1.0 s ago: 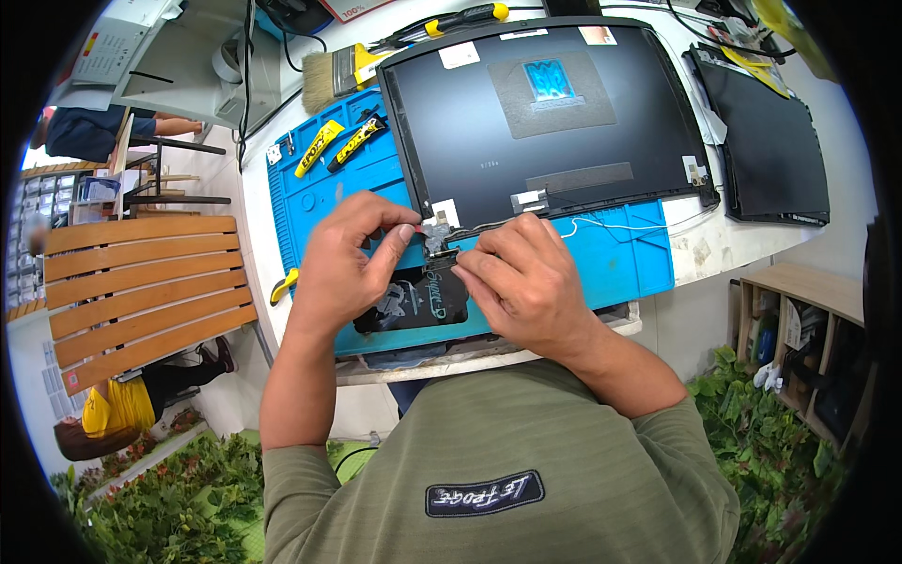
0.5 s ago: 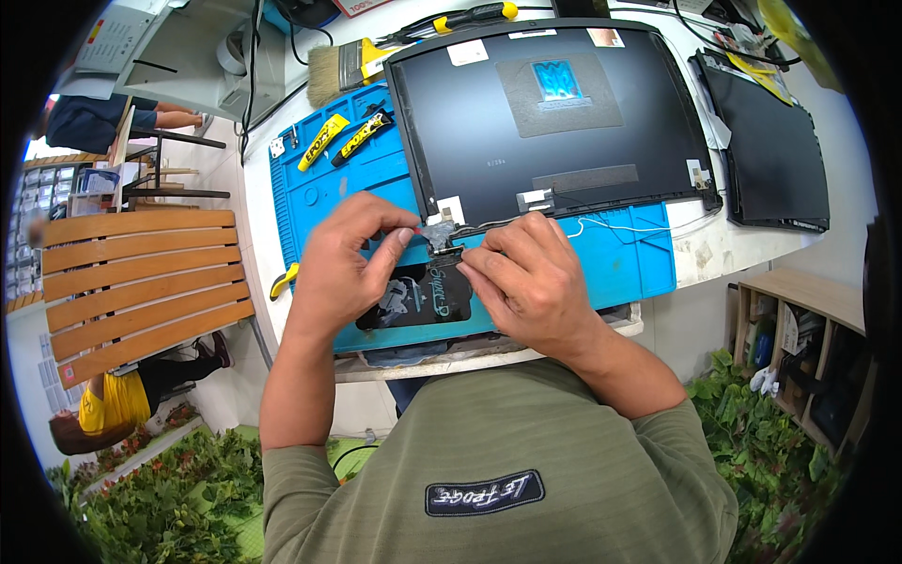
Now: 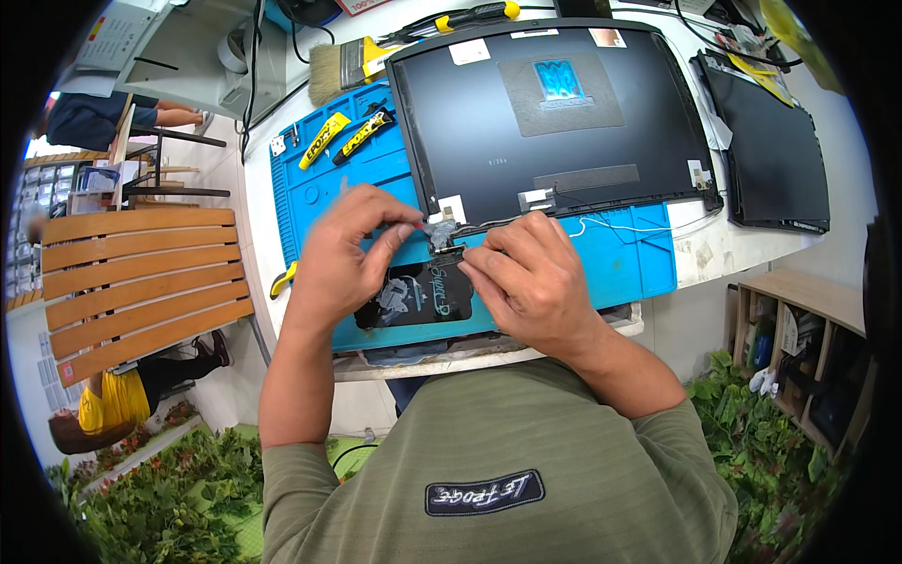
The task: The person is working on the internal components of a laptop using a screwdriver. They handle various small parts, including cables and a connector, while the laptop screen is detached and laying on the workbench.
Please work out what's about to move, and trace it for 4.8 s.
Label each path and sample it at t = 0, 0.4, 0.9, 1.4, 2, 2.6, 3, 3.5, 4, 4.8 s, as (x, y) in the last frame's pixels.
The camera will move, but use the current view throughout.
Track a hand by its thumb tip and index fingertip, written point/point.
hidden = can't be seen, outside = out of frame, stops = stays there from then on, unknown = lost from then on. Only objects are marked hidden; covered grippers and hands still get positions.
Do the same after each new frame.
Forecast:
left hand: (405, 230)/(413, 218) (389, 217)/(402, 205) (395, 227)/(409, 221) (394, 224)/(412, 220) (399, 222)/(415, 219) (396, 222)/(414, 219) (396, 226)/(414, 221) (399, 226)/(419, 222) (395, 223)/(416, 219) (397, 213)/(414, 209)

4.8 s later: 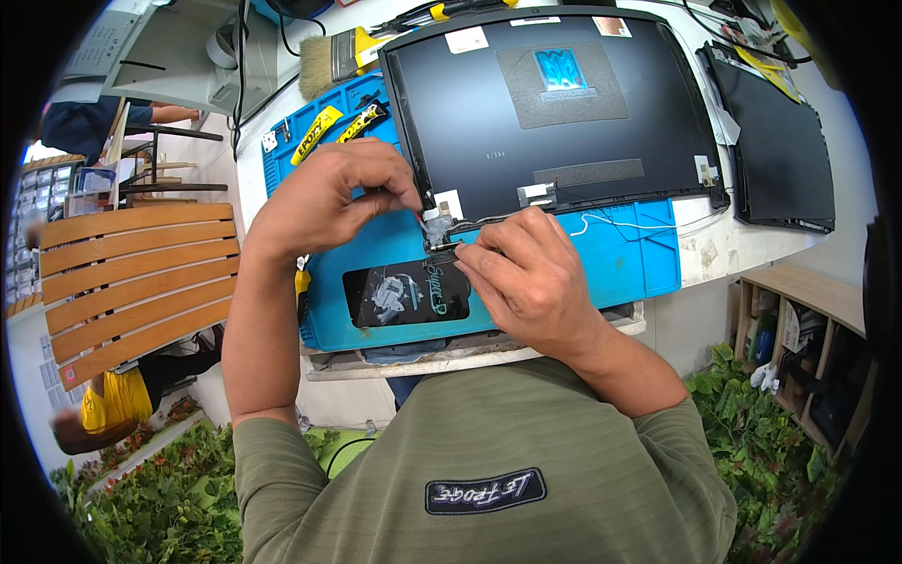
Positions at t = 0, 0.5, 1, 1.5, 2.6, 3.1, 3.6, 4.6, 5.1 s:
thin red applicator stick: (419, 216) (414, 211) (411, 220) (419, 232) (426, 244) stops
left hand: (392, 209)/(409, 205) (393, 212)/(402, 202) (397, 232)/(396, 215) (405, 244)/(409, 232) (415, 257)/(418, 241) (419, 258)/(419, 245) (420, 254)/(417, 247) (414, 242)/(407, 243) (414, 241)/(407, 242)

